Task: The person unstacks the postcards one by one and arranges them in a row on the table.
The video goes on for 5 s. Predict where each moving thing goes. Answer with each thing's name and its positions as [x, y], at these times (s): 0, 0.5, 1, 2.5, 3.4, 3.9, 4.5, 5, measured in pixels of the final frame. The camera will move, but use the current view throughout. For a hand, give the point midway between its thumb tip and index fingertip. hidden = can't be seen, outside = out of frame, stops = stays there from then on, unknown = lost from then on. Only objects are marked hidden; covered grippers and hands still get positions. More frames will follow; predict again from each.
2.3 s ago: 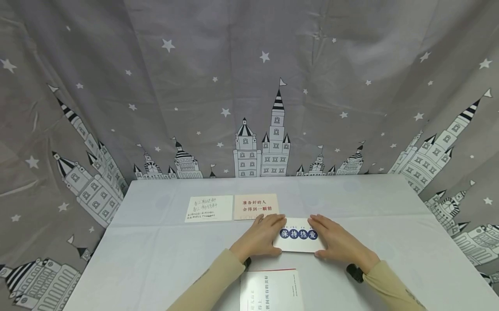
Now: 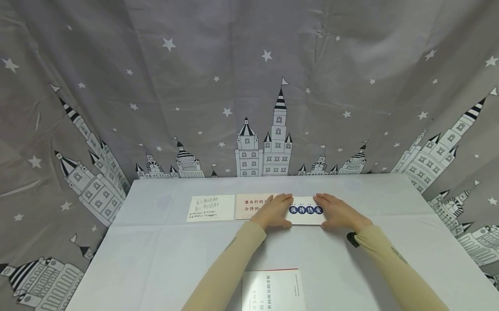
left hand: [282, 211] [283, 207] [283, 205] [281, 208] [279, 218] [279, 233] [271, 251] [256, 269]
right hand: [309, 210] [308, 206] [309, 204] [307, 207] [303, 216] [297, 229] [291, 248] [286, 270]

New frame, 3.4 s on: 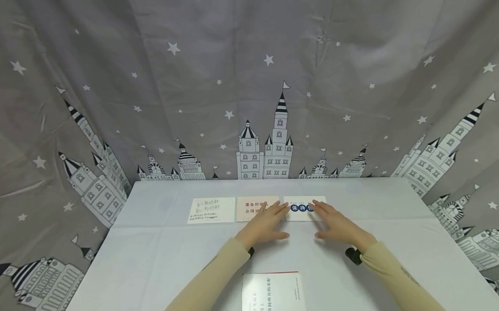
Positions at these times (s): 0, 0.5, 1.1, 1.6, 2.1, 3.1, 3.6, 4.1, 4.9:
left hand: [280, 220] [279, 235] [271, 253] [256, 271] [253, 288] [254, 295] [255, 296] [253, 294] [248, 293]
right hand: [303, 219] [298, 231] [291, 250] [287, 273] [281, 287] [275, 295] [275, 297] [277, 295] [272, 292]

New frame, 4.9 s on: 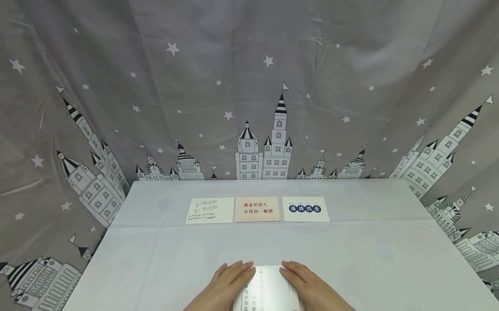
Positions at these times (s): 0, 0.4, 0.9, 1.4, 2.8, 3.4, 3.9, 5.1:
white postcard with black vertical text: [267, 290] [260, 285] [252, 280] [243, 276] [213, 265] [203, 261] [193, 257] [180, 252]
left hand: [246, 293] [239, 287] [227, 283] [216, 279] [187, 268] [177, 264] [167, 260] [156, 255]
right hand: [271, 292] [265, 284] [260, 281] [250, 277] [219, 265] [209, 260] [198, 257] [185, 253]

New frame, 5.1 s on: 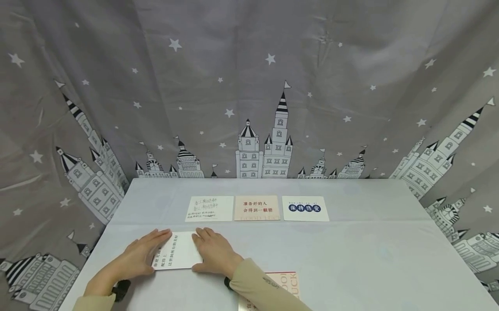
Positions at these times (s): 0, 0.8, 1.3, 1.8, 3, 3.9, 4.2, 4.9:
left hand: [155, 252] [154, 251] [155, 251] [167, 247] [206, 258] [231, 280] [239, 290] [246, 297]
right hand: [185, 251] [183, 250] [185, 249] [195, 244] [240, 253] [264, 267] [271, 272] [275, 293]

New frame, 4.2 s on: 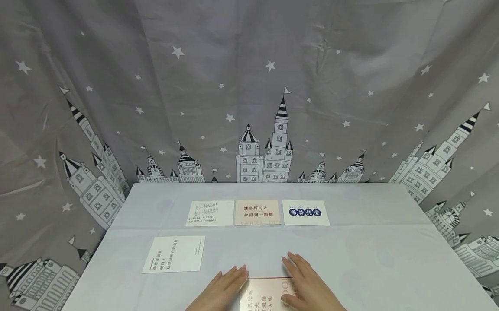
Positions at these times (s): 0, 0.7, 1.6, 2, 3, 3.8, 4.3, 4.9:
pink postcard with red vertical text: [271, 298] [271, 298] [271, 299] [271, 299] [269, 297] [259, 291] [250, 281] [241, 267]
left hand: [240, 294] [247, 302] [249, 301] [250, 301] [245, 300] [236, 295] [223, 285] [214, 272]
right hand: [272, 277] [276, 298] [274, 300] [274, 302] [273, 300] [263, 291] [258, 281] [248, 266]

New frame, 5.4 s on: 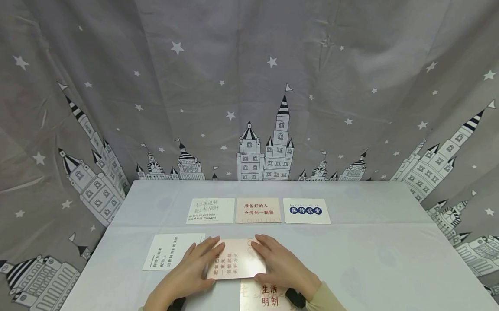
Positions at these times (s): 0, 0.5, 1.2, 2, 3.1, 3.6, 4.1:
pink postcard with red vertical text: [237, 258] [234, 252] [232, 247] stops
left hand: [210, 262] [208, 254] [207, 249] [206, 247] [210, 249] [216, 249] [218, 255]
right hand: [244, 258] [240, 251] [238, 247] [237, 246] [238, 244] [247, 243] [255, 254]

